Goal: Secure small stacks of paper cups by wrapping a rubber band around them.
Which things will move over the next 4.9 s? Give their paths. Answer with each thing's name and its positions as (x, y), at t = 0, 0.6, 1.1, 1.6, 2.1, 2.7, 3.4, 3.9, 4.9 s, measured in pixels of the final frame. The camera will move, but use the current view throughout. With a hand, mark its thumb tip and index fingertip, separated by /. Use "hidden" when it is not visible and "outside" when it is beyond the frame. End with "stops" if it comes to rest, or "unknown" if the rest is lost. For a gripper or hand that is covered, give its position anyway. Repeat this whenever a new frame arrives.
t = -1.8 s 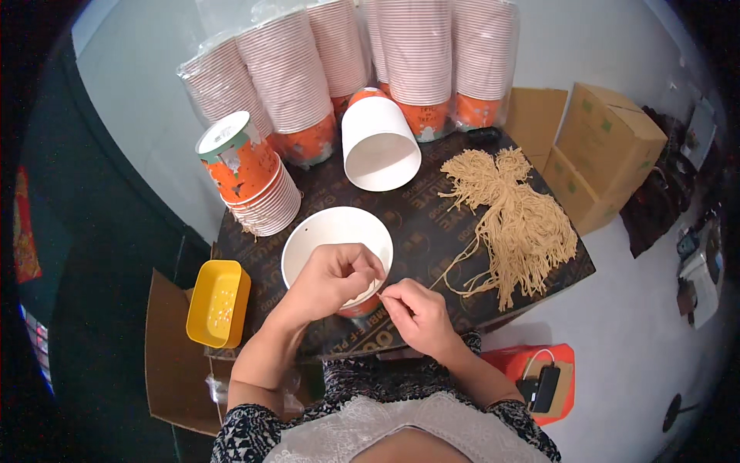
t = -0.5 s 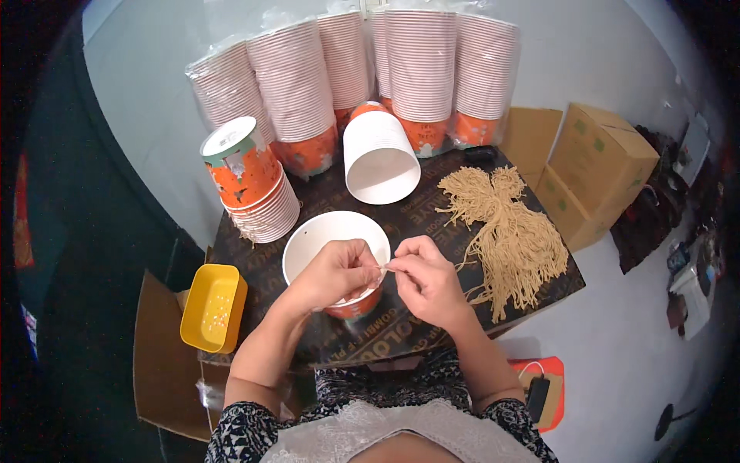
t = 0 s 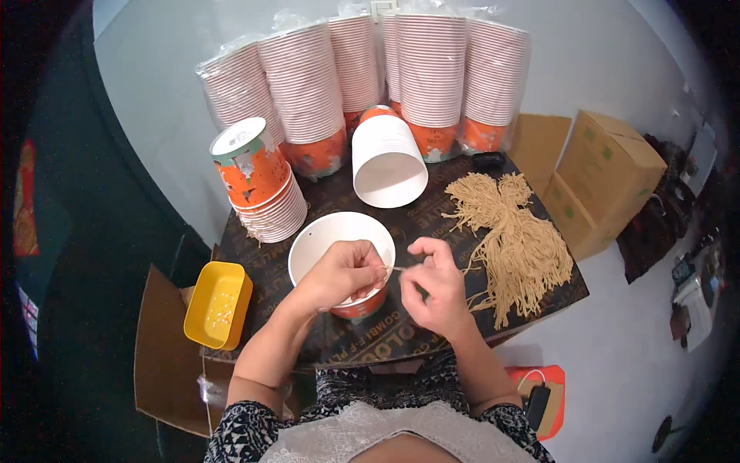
left hand: (382, 274)/(379, 276) (386, 269)/(381, 270) (385, 275)/(378, 271) (382, 266)/(372, 264) (385, 267)/(373, 261) (370, 257)/(363, 257) (369, 276)/(369, 269) (379, 285)/(374, 277) (373, 273)/(372, 267)
right hand: (403, 284)/(402, 273) (397, 274)/(400, 270) (396, 266)/(392, 257) (398, 261)/(388, 247) (391, 266)/(387, 263) (400, 285)/(400, 280) (399, 265)/(397, 266) (390, 268)/(390, 267) (391, 271)/(383, 275)

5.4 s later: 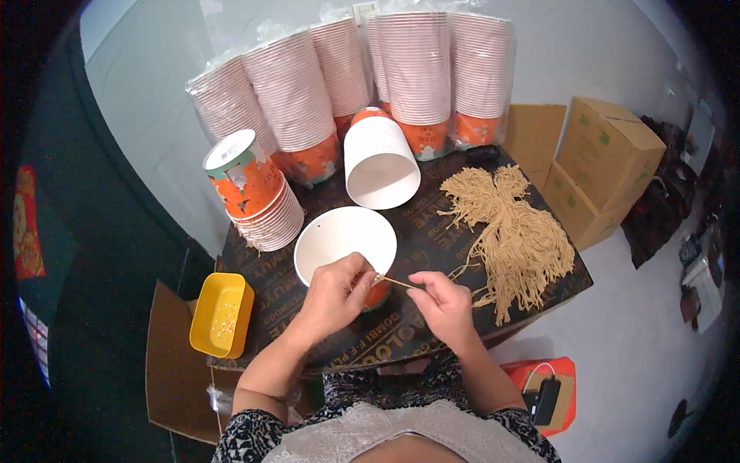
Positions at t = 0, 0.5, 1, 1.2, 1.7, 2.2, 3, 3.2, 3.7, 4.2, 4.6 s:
orange paper cup with white interior: (346, 255) (341, 263) (376, 286) (358, 269) (339, 265) stops
tan twine string: (399, 282) (406, 272) (436, 233) (420, 249) (408, 257) (408, 256) (392, 268) (393, 267) (395, 261) (395, 258) (391, 251)
left hand: (370, 276)/(364, 276) (358, 280)/(352, 284) (321, 316)/(335, 306) (330, 313)/(331, 307) (354, 319)/(351, 313) (401, 337)/(403, 332) (373, 340)/(371, 345) (366, 338)/(363, 347) (319, 323)/(324, 339) (320, 326)/(325, 340) (318, 298)/(320, 291)
right hand: (411, 290)/(412, 279) (432, 270)/(431, 266) (455, 232)/(453, 239) (443, 260)/(440, 268) (440, 267)/(435, 284) (440, 262)/(437, 275) (381, 339)/(378, 332) (378, 340)/(381, 337) (376, 321)/(385, 325) (373, 319)/(381, 325) (369, 306)/(375, 312)

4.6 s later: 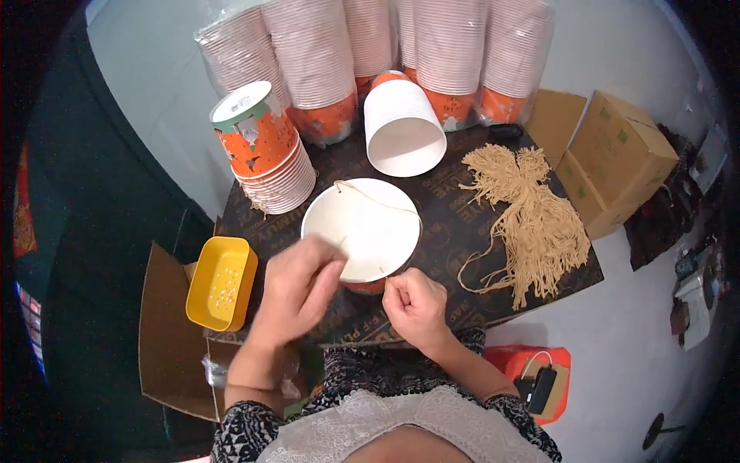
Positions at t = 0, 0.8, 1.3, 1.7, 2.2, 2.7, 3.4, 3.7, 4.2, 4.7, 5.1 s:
tan twine string: (419, 222) (419, 222) (419, 221) (418, 220) (415, 219) (416, 220) (369, 220) (396, 226) (406, 239) (413, 239) (408, 235)
left hand: (339, 270)/(342, 263) (381, 259)/(390, 257) (381, 267)/(399, 255) (387, 274)/(385, 274) (394, 276)/(380, 284) (399, 275)/(390, 282) (407, 276)/(403, 276) (403, 270)/(398, 269) stops
right hand: (389, 280)/(397, 287) (397, 282)/(406, 282) (397, 283)/(405, 283) (397, 282)/(403, 280) (399, 280)/(403, 280) (401, 282)/(403, 282) (403, 250)/(398, 237) (423, 266)/(420, 255) (416, 271)/(418, 264) (421, 274)/(423, 270) (419, 266)/(420, 262)

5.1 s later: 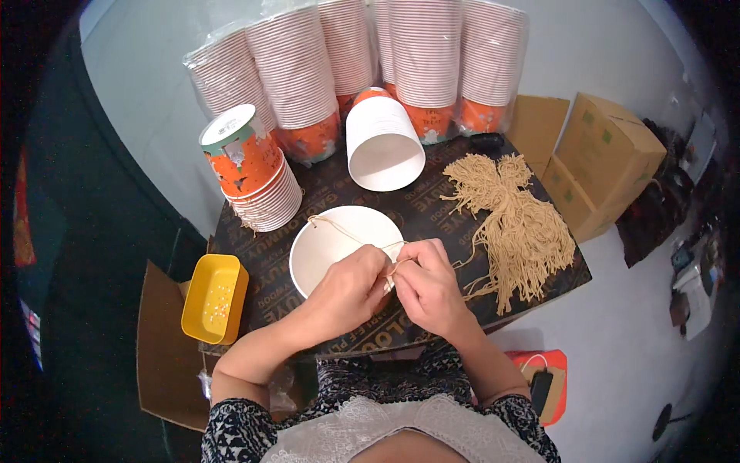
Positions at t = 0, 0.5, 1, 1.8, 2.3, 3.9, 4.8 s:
orange paper cup with white interior: (346, 256) (351, 251) (357, 246) (362, 244) (366, 245) stops
left hand: (386, 284)/(379, 279) (385, 285)/(376, 279) (371, 266)/(365, 270) (383, 270)/(379, 266) (377, 278)/(368, 275) (386, 289)/(381, 287) (378, 293)/(390, 282)
right hand: (398, 276)/(398, 272) (398, 278)/(395, 270) (400, 297)/(403, 294) (392, 289)/(398, 280) (396, 289)/(401, 286) (394, 290)/(400, 285) (391, 292)/(393, 289)

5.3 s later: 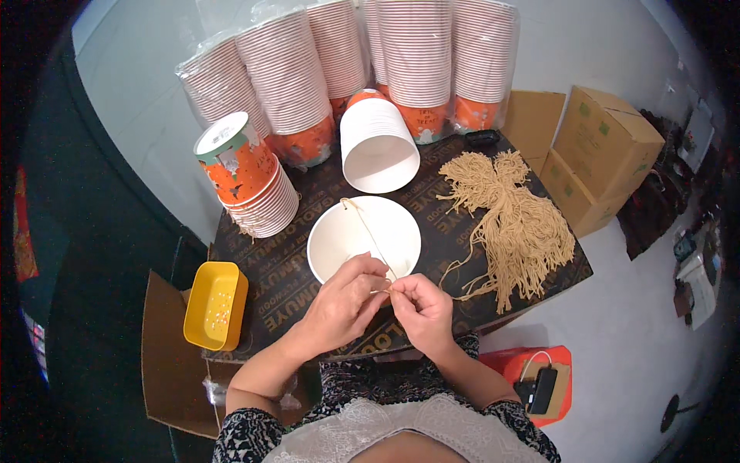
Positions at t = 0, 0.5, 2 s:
orange paper cup with white interior: (364, 245) (366, 246) (158, 150)
tan twine string: (378, 249) (403, 249) hidden
left hand: (385, 296)/(384, 284) (374, 293)/(374, 287) (195, 123)/(189, 121)
right hand: (389, 293)/(391, 293) (412, 301)/(420, 295) (431, 315)/(425, 313)

